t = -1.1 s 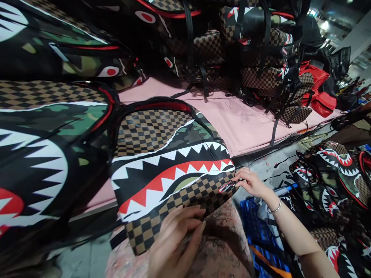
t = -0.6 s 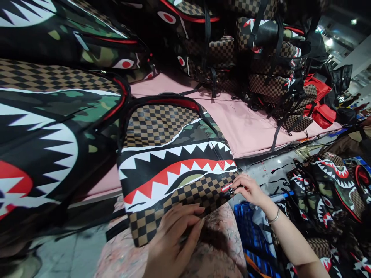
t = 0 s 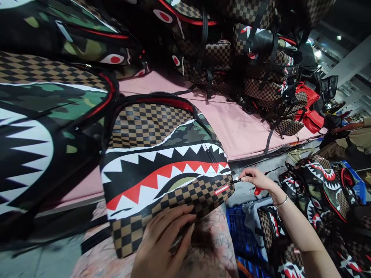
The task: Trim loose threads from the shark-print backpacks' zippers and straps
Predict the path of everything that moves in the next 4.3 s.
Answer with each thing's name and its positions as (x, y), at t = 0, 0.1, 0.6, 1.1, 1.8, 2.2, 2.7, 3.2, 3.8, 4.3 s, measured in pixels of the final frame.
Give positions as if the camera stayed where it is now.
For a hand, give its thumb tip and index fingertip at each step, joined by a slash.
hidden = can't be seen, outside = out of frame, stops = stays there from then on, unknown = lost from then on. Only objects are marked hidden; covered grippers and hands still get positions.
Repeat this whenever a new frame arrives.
shark-print checkered camo backpack: (162, 170) (162, 170) (160, 170) (159, 170) (160, 170) (163, 170) (168, 170) (169, 174) (167, 175) (176, 184)
black thread snips with red ribbon: (237, 180) (236, 181) (235, 180) (225, 186) (225, 186) (238, 177) (237, 200) (234, 200) (237, 180) (217, 150)
left hand: (189, 229)/(194, 218) (189, 229)/(194, 218) (189, 229)/(194, 219) (186, 230)/(192, 220) (188, 230)/(194, 220) (221, 206)/(227, 201) (223, 189)/(224, 196) (227, 195)/(227, 199) (188, 216)/(196, 197) unknown
right hand: (241, 180)/(240, 180) (239, 180)/(238, 180) (238, 180)/(237, 180) (228, 184)/(226, 185) (229, 185)/(228, 186) (243, 182)/(241, 180) (239, 203)/(238, 199) (238, 205)/(235, 202) (240, 183)/(238, 180) (218, 152)/(218, 150)

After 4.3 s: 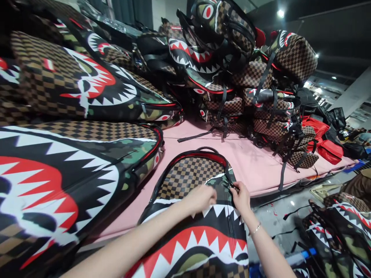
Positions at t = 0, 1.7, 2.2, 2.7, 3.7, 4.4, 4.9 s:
shark-print checkered camo backpack: (194, 224) hidden (205, 204) (204, 214) (209, 218) stops
black thread snips with red ribbon: (232, 185) hidden (182, 251) (174, 258) (157, 269) (162, 265) outside

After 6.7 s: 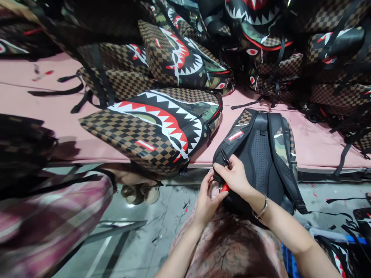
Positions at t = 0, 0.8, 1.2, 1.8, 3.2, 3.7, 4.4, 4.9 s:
black thread snips with red ribbon: (226, 160) (228, 155) (224, 164) (220, 167) (219, 179) (226, 169) (222, 174) (228, 173)
left hand: (225, 190)/(214, 172) (212, 172)/(213, 168) (213, 173)/(214, 169) (215, 173)/(217, 171) (210, 170)/(205, 168) (213, 167)/(210, 165) (211, 172)/(211, 175) (215, 168)/(211, 176)
right hand: (216, 165)/(219, 165) (225, 157)/(225, 155) (227, 166)/(226, 164) (224, 168)/(222, 166) (215, 178)/(216, 181) (217, 174)/(219, 172) (215, 177)/(216, 175) (221, 174)/(222, 172)

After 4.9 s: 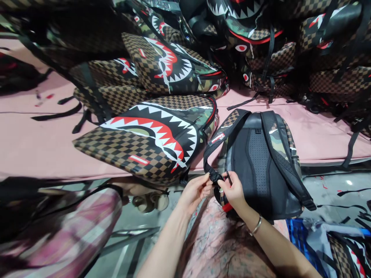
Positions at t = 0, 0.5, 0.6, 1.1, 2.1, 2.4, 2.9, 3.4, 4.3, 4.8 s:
black thread snips with red ribbon: (228, 178) (227, 182) (227, 181) (225, 180) (226, 180) (236, 173) (230, 184) (228, 183) (244, 182) (245, 181)
left hand: (212, 176)/(210, 184) (218, 184)/(217, 181) (219, 184)/(218, 181) (219, 184)/(217, 184) (214, 188)/(219, 181) (218, 177)/(217, 179) (217, 178)/(209, 184) (217, 178)/(212, 184) (207, 179)/(200, 173) unknown
right hand: (221, 180)/(222, 177) (229, 184)/(225, 182) (228, 184)/(225, 181) (228, 182)/(226, 180) (228, 184)/(228, 179) (235, 176)/(232, 175) (231, 186)/(229, 187) (228, 185)/(226, 186) (247, 185)/(246, 185) (249, 186)/(247, 186)

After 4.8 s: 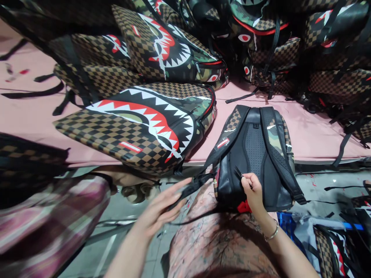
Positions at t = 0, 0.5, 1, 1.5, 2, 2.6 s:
black thread snips with red ribbon: (241, 175) (238, 180) (223, 199) (224, 197) (220, 197) (230, 188)
right hand: (244, 179)/(242, 180) (241, 184)/(239, 184) (227, 205)/(224, 199) (225, 202)/(223, 198) (225, 202)/(223, 200) (234, 195)/(231, 190)

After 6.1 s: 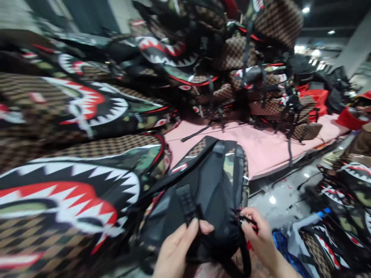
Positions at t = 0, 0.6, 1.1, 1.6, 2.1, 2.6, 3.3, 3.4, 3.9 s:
shark-print checkered camo backpack: hidden (199, 197) (199, 195) (200, 196) (200, 195) (200, 195) (207, 191) stops
black thread snips with red ribbon: (243, 219) (217, 223) (229, 216) (223, 213) (219, 219) (217, 224) (246, 231) (246, 233) (235, 216)
right hand: (239, 225)/(237, 218) (218, 229)/(217, 225) (225, 220)/(224, 216) (213, 216)/(219, 218) (226, 225)/(223, 216) (224, 229)/(221, 222) (243, 235)/(240, 227) (238, 240)/(237, 230) (241, 221)/(241, 218)

